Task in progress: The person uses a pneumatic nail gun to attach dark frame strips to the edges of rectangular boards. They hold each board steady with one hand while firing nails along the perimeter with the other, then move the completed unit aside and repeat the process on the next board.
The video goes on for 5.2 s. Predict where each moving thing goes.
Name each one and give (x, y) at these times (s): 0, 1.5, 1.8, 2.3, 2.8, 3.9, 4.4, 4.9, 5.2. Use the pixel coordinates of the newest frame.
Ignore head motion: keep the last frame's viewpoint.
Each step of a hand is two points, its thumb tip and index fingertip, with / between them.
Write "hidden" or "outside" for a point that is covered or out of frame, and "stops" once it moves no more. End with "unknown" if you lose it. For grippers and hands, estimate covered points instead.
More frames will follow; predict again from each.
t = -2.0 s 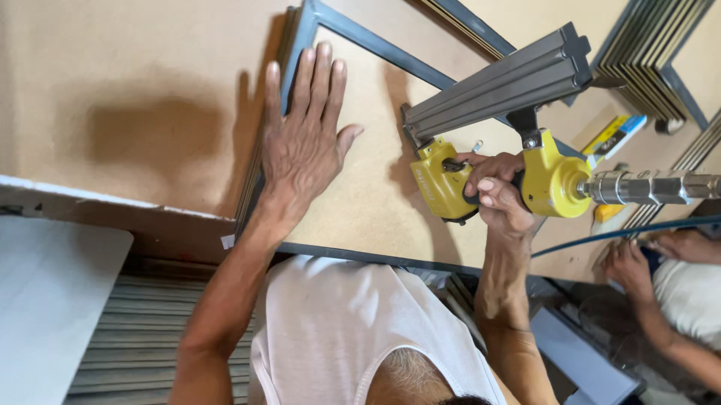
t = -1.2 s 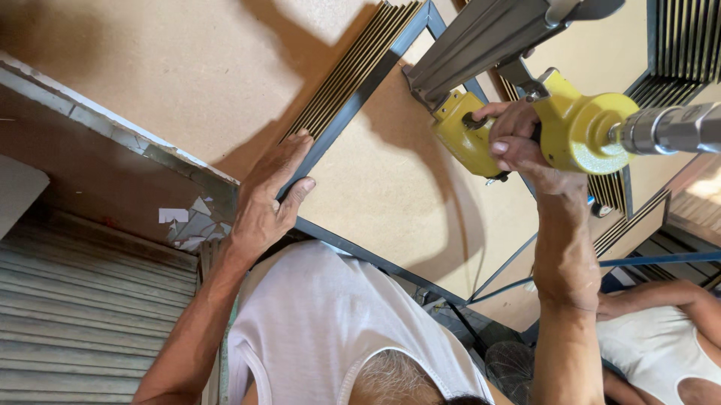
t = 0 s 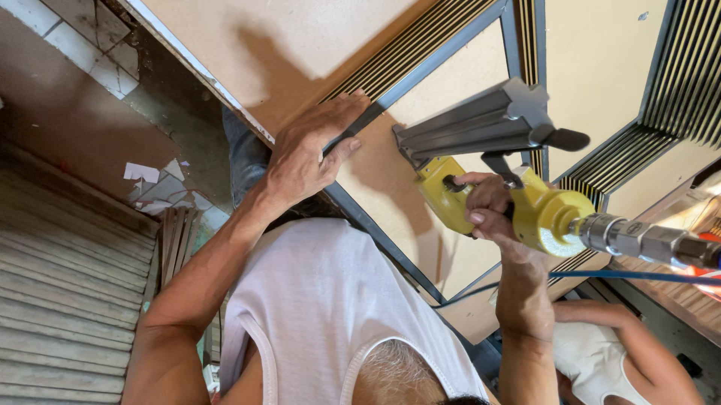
yellow pneumatic nail gun: (496, 174) (468, 269) (469, 269) (481, 309) (483, 345) (484, 289) (471, 285) (473, 303) (472, 313)
dark-framed rectangular board: (434, 158) (434, 158) (434, 158) (434, 158) (434, 158) (553, 325) (630, 254) (705, 184) (636, 139)
left hand: (355, 141)/(362, 100) (359, 224)/(378, 165) (360, 227)/(380, 168) (371, 240)/(397, 197) (395, 263)/(420, 227) (477, 306)/(478, 302) unknown
right hand: (475, 210)/(494, 221) (494, 310)/(506, 280) (482, 326)/(489, 280) (495, 354)/(499, 335) (473, 368)/(480, 349) (472, 297)/(477, 297) (465, 287)/(468, 289) (466, 304)/(470, 307) (468, 312)/(470, 315)

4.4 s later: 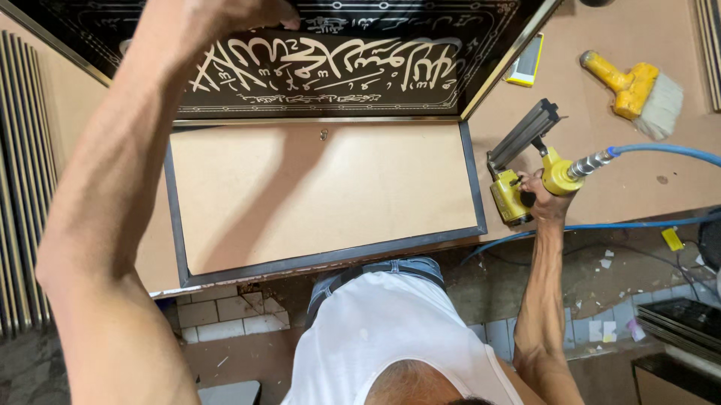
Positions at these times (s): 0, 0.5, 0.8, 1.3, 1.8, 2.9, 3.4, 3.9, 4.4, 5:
yellow pneumatic nail gun: (535, 166) (560, 176) (577, 184) (585, 183) (572, 188) (459, 166) (452, 145) (439, 102) (442, 108) (530, 178)
dark-framed rectangular board: (270, 59) outside (274, 14) outside stops
right hand: (532, 176)/(541, 172) (554, 186)/(564, 183) (571, 188)/(580, 188) (581, 192)/(595, 188) (583, 186)/(589, 187) (413, 163)/(441, 156) (409, 145)/(439, 136) (394, 102)/(442, 90) (398, 111)/(424, 100) (525, 183)/(541, 182)

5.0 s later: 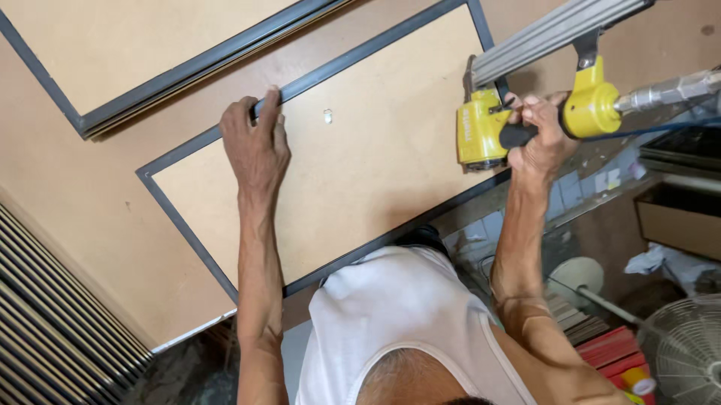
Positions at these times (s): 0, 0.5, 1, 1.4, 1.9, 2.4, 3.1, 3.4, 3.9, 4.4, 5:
yellow pneumatic nail gun: (541, 96) (508, 68) (497, 50) (457, 88) (350, 111) (339, 114) (243, 121) (218, 118) (264, 192) (277, 174) outside
left hand: (279, 117)/(270, 91) (314, 131)/(303, 106) (316, 126)/(304, 105) (312, 120)/(305, 100) (272, 127)/(273, 113) (272, 121)/(275, 108) (281, 264)/(248, 256) (274, 256)/(252, 249) (268, 256)/(246, 251) (267, 249)/(247, 244) (353, 254)/(297, 228)
right hand: (537, 103)/(553, 98) (509, 85)/(515, 76) (500, 65)/(510, 48) (468, 115)/(466, 95) (361, 143)/(362, 119) (356, 145)/(356, 125) (269, 136)/(277, 129) (246, 133)/(249, 127) (292, 214)/(298, 206) (310, 190)/(301, 182) outside

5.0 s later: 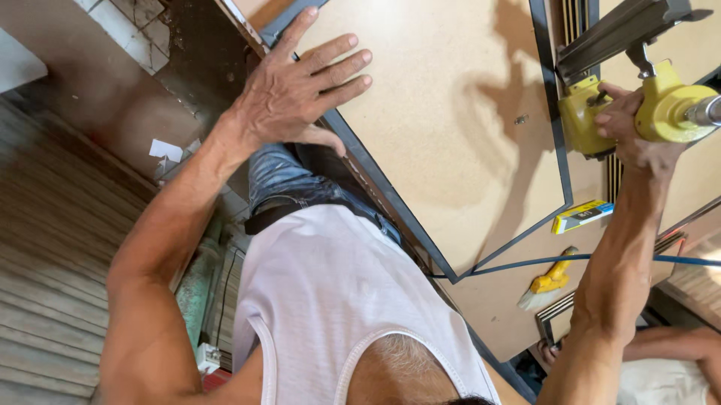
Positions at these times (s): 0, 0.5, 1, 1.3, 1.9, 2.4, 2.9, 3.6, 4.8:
yellow pneumatic nail gun: (625, 88) (632, 82) (638, 96) (470, 171) (467, 179) (500, 248) (497, 283) (516, 280) (472, 263)
left hand: (332, 156)/(367, 81) (341, 152)/(379, 57) (349, 148)/(379, 60) (354, 150)/(382, 61) (356, 159)/(390, 69) (378, 181)/(399, 112) (402, 221)/(430, 170) (400, 221)/(427, 167) outside
right hand: (606, 115)/(624, 115) (625, 109)/(648, 116) (630, 139)/(631, 141) (470, 229)/(476, 212) (468, 187)/(484, 190) (514, 277)/(517, 261) (510, 307)/(507, 282) (516, 306)/(528, 298) (462, 256)/(465, 262)

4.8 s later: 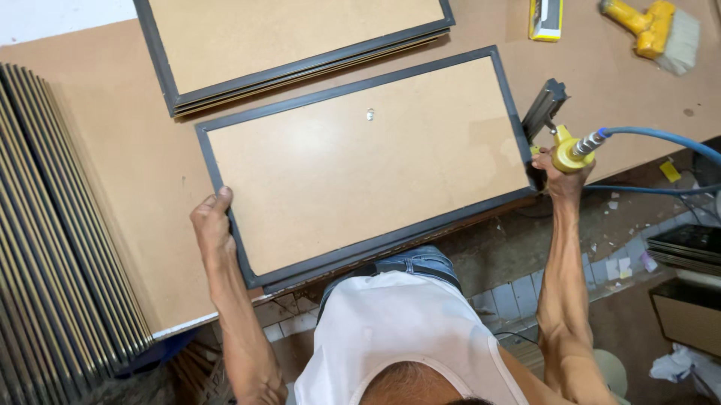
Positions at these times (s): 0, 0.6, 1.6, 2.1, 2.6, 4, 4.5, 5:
yellow pneumatic nail gun: (554, 141) (557, 140) (576, 181) (585, 223) (503, 152) (463, 97) (464, 98) (454, 93)
dark-framed rectangular board: (370, 163) (286, 22) (293, 6) stops
left hand: (226, 189)/(234, 193) (157, 29)/(156, 50) (416, 108)/(398, 92) (452, 129)/(435, 93) (442, 197)/(443, 162) (407, 139)/(408, 118) stops
right hand: (540, 152)/(551, 148) (540, 154)/(550, 149) (583, 172)/(580, 176) (595, 245)/(597, 227) (464, 154)/(471, 151) (430, 103)/(455, 90) (430, 102)/(458, 87) (422, 101)/(443, 87)

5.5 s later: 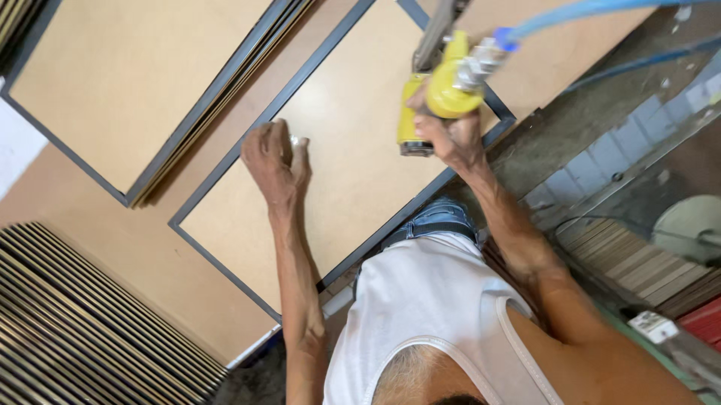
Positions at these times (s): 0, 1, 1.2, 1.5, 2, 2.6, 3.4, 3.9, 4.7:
yellow pneumatic nail gun: (439, 84) (430, 35) (426, 35) (377, 91) (311, 124) (315, 127) (206, 165) (199, 163) (250, 219)
left hand: (309, 140)/(285, 120) (295, 128)/(277, 129) (300, 126)/(282, 126) (284, 136)/(266, 136) (272, 139)/(259, 139) (271, 138)/(249, 131) (298, 264)/(271, 258) (296, 261)/(271, 255) (298, 248)/(268, 248)
right hand: (424, 123)/(422, 103) (438, 52)/(433, 34) (439, 59)/(432, 40) (395, 115)/(388, 102) (327, 143)/(317, 127) (341, 152)/(330, 133) (236, 174)/(225, 164) (233, 173)/(223, 160) (281, 233)/(269, 223)

